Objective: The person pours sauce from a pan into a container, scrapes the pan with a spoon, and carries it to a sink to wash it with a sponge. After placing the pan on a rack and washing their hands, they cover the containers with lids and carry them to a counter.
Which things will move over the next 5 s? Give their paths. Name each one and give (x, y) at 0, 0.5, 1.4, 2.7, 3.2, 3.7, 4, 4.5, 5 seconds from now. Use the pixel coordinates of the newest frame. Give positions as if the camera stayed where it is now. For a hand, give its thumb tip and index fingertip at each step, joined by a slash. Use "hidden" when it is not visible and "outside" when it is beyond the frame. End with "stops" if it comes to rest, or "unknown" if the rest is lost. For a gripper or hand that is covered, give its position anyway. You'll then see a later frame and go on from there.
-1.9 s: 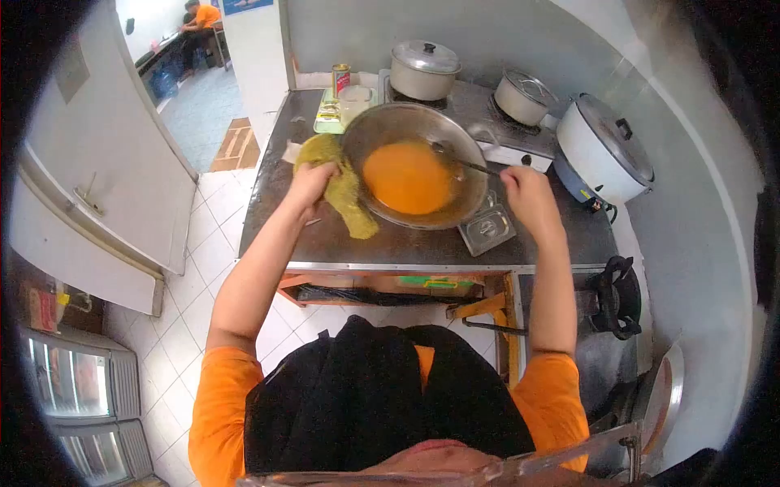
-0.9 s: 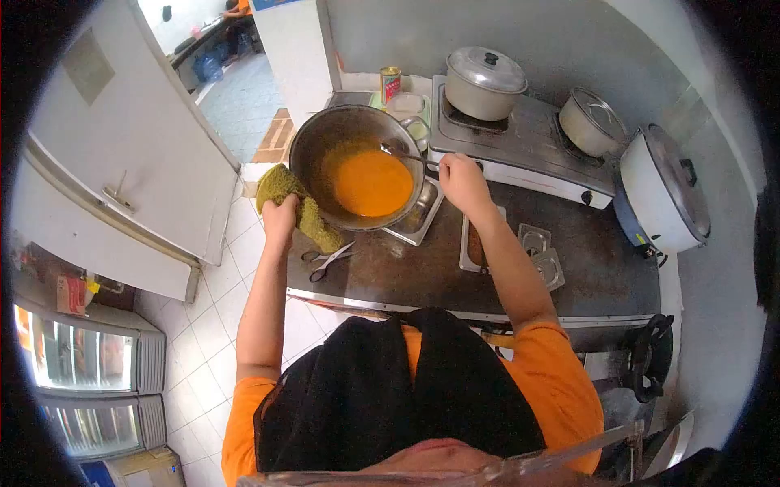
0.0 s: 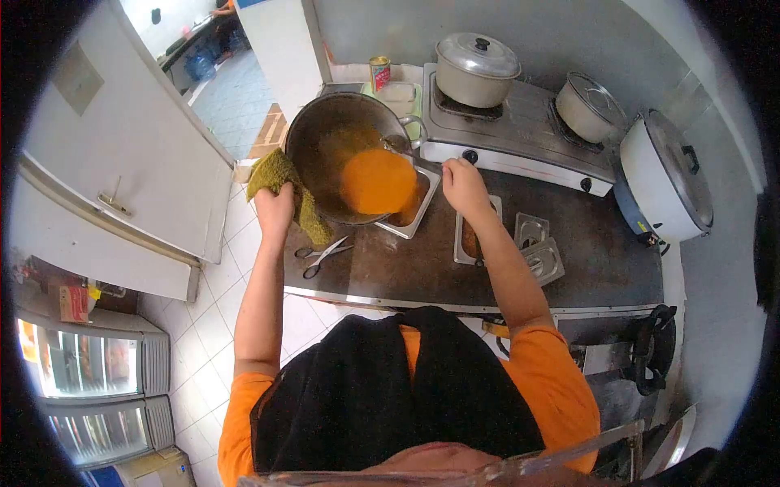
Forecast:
metal wok: (350, 158) (351, 153) (368, 149) (375, 140) (378, 143) (380, 143) (381, 142) (382, 141) (387, 140)
olive green cloth: (283, 183) (283, 173) (292, 167) (293, 160) (294, 164) (293, 168) (294, 169) (294, 168) (297, 164)
black long-handled spoon: (412, 153) (417, 156) (411, 181) (423, 178) (400, 173) (369, 142) (380, 176) (361, 182) (384, 179)
left hand: (286, 182)/(280, 188) (289, 178)/(282, 178) (307, 178)/(301, 170) (310, 177)/(308, 160) (308, 179)/(304, 164) (311, 184)/(304, 168) (312, 183)/(308, 167) (310, 181)/(303, 167) (315, 178)/(308, 161)
right hand: (447, 169)/(448, 170) (451, 171)/(450, 169) (446, 203)/(441, 189) (460, 215)/(457, 202) (423, 216)/(423, 194) (389, 204)/(393, 180) (403, 216)/(405, 201) (392, 220)/(393, 213) (413, 211)/(412, 204)

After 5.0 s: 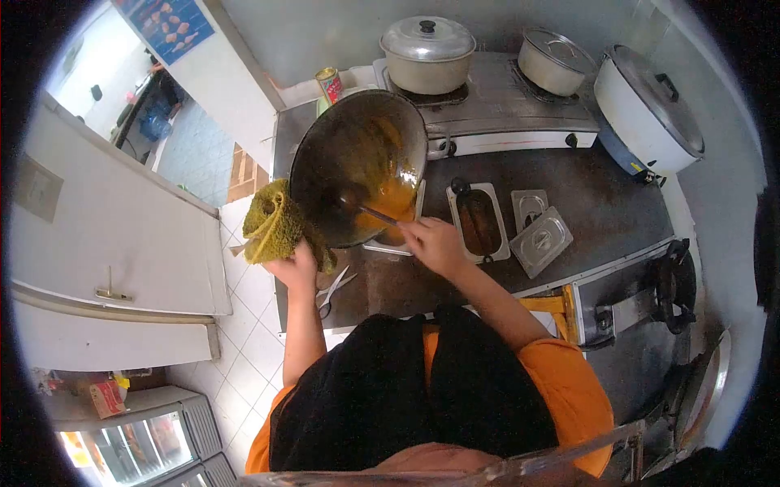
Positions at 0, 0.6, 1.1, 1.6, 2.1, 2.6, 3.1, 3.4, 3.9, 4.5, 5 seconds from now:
black long-handled spoon: (367, 208) (362, 174) (380, 174) (392, 193) (406, 167) (416, 188) (411, 224) (404, 217) (385, 216) (403, 213) (387, 219)
right hand: (407, 233)/(404, 226) (410, 210)/(403, 197) (420, 205)/(410, 190) (427, 218)/(419, 204) (444, 202)/(437, 190) (450, 228)/(445, 214) (443, 261)/(438, 247) (438, 250)/(431, 238) (431, 247)/(422, 234) (442, 240)/(437, 226) (433, 239)/(426, 229)

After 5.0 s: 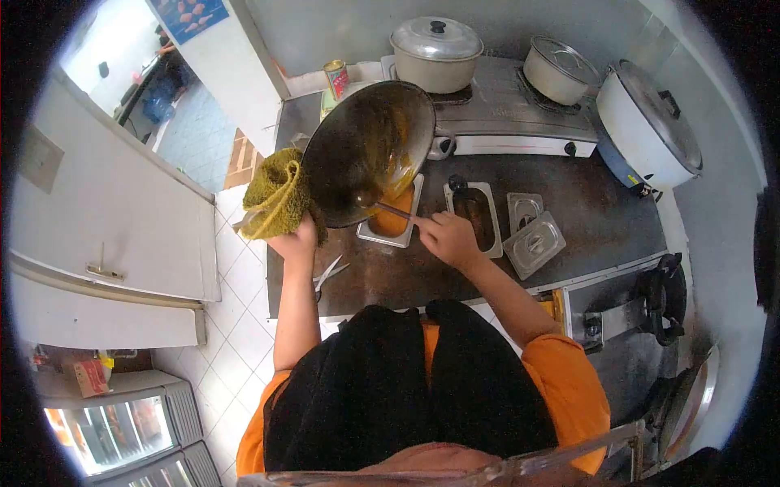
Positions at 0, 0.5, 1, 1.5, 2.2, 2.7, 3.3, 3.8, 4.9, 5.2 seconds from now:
black long-handled spoon: (385, 208) (403, 211) (402, 202) (400, 185) (424, 169) (406, 202) (419, 180) (411, 215) (413, 221) (405, 222)
left hand: (299, 204)/(290, 188) (305, 201)/(294, 184) (302, 203)/(293, 187) (305, 201)/(294, 184) (302, 202)/(291, 185) (301, 204)/(291, 188) (305, 210)/(292, 193) (305, 205)/(290, 189) (294, 200)/(280, 187) (286, 206)/(271, 192)
right hand: (429, 231)/(423, 221) (436, 233)/(433, 225) (438, 234)/(433, 222) (433, 220)/(428, 209) (456, 206)/(450, 192) (439, 231)/(434, 217) (443, 224)/(439, 211) (439, 257)/(436, 244) (436, 260)/(433, 243) (434, 262)/(432, 248)

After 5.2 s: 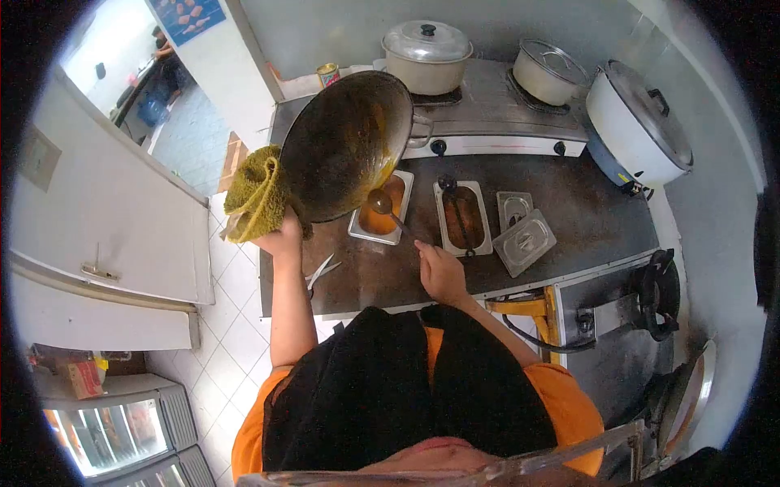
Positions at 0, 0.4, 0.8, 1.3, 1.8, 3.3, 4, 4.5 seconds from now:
metal wok: (346, 146) (339, 146) (313, 169) (246, 223) (175, 287) (178, 123) (179, 101) (192, 66)
olive green cloth: (255, 195) (253, 203) (253, 238) (231, 303) (168, 346) (169, 141) (174, 109) (187, 74)
black long-handled spoon: (395, 218) (407, 211) (402, 209) (381, 207) (375, 225) hidden hidden hidden
left hand: (278, 200)/(264, 187) (275, 204)/(260, 195) (258, 235)/(247, 233) (226, 301)/(223, 298) (163, 344)/(162, 340) (165, 139)/(169, 138) (170, 108)/(171, 111) (184, 72)/(185, 75)
right hand: (424, 258)/(421, 243) (433, 246)/(430, 234) (427, 231)/(426, 222) (397, 224)/(400, 217) (383, 224)/(386, 231) (214, 122)/(217, 121) (227, 57)/(230, 57) (254, 50)/(257, 51)

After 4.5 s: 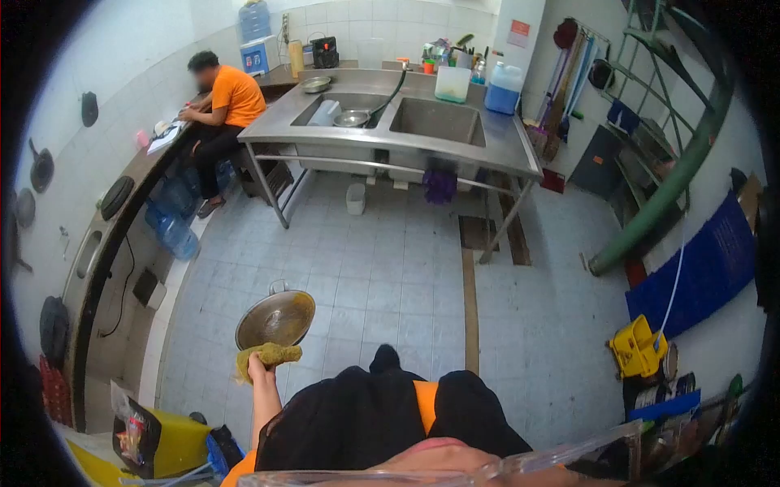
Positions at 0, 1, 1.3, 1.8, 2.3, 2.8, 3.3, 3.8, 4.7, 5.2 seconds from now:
metal wok: (275, 321) (325, 105) (338, 107) (342, 106) (345, 102) (340, 109) stops
olive green cloth: (267, 357) (307, 120) (321, 118) (329, 111) (331, 109) (324, 116) (327, 114) (327, 112) (324, 112) (321, 117)
yellow sponge: hidden hidden hidden hidden hidden hidden hidden (455, 75) (361, 66) (351, 97)
left hand: (255, 351)/(257, 348) (305, 115)/(303, 117) (319, 114)/(319, 116) (329, 108)/(325, 112) (333, 106)/(329, 110) (323, 113)/(320, 116) (326, 111)/(322, 114) (328, 110)/(324, 113) (327, 110)/(326, 113) (323, 114)/(322, 119)
right hand: (487, 375)/(490, 376) (425, 117)/(423, 118) (438, 75)/(437, 74) (447, 81)/(448, 84) (446, 77)/(448, 78) (453, 81)/(456, 82) (451, 90)/(454, 92) (451, 73)/(453, 73) (363, 66)/(364, 64) (353, 97)/(356, 93)

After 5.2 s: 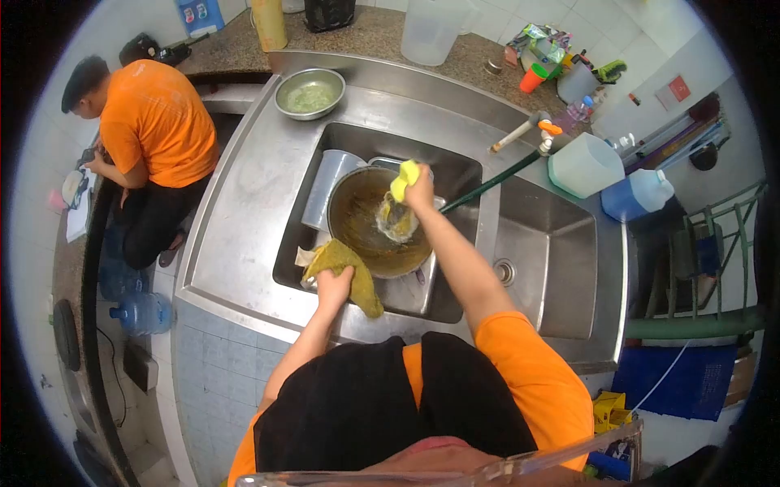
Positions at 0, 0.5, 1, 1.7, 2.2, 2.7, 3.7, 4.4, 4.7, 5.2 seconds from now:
metal wok: (378, 222) (382, 207) (381, 211) (380, 208) (379, 206) (379, 207) (375, 206) (370, 206) stops
olive green cloth: (342, 269) (343, 259) (343, 259) (340, 255) (345, 255) (347, 254) (346, 254) (342, 255) (340, 252) (338, 251)
yellow sponge: (405, 179) (348, 220) (361, 182) (343, 219) (349, 233) (363, 210) (390, 215) (370, 182) (342, 182) (354, 160)
left hand: (349, 269)/(345, 270) (353, 265)/(351, 260) (352, 261)/(350, 256) (350, 259)/(347, 251) (351, 260)/(348, 253) (353, 258)/(351, 251) (351, 256)/(348, 246) stops
right hand: (409, 180)/(417, 168) (352, 223)/(347, 216) (363, 184)/(364, 181) (346, 225)/(344, 217) (352, 238)/(351, 234) (369, 220)/(369, 215) (393, 226)/(388, 222) (374, 187)/(373, 182) (352, 184)/(351, 177) (356, 169)/(357, 159)

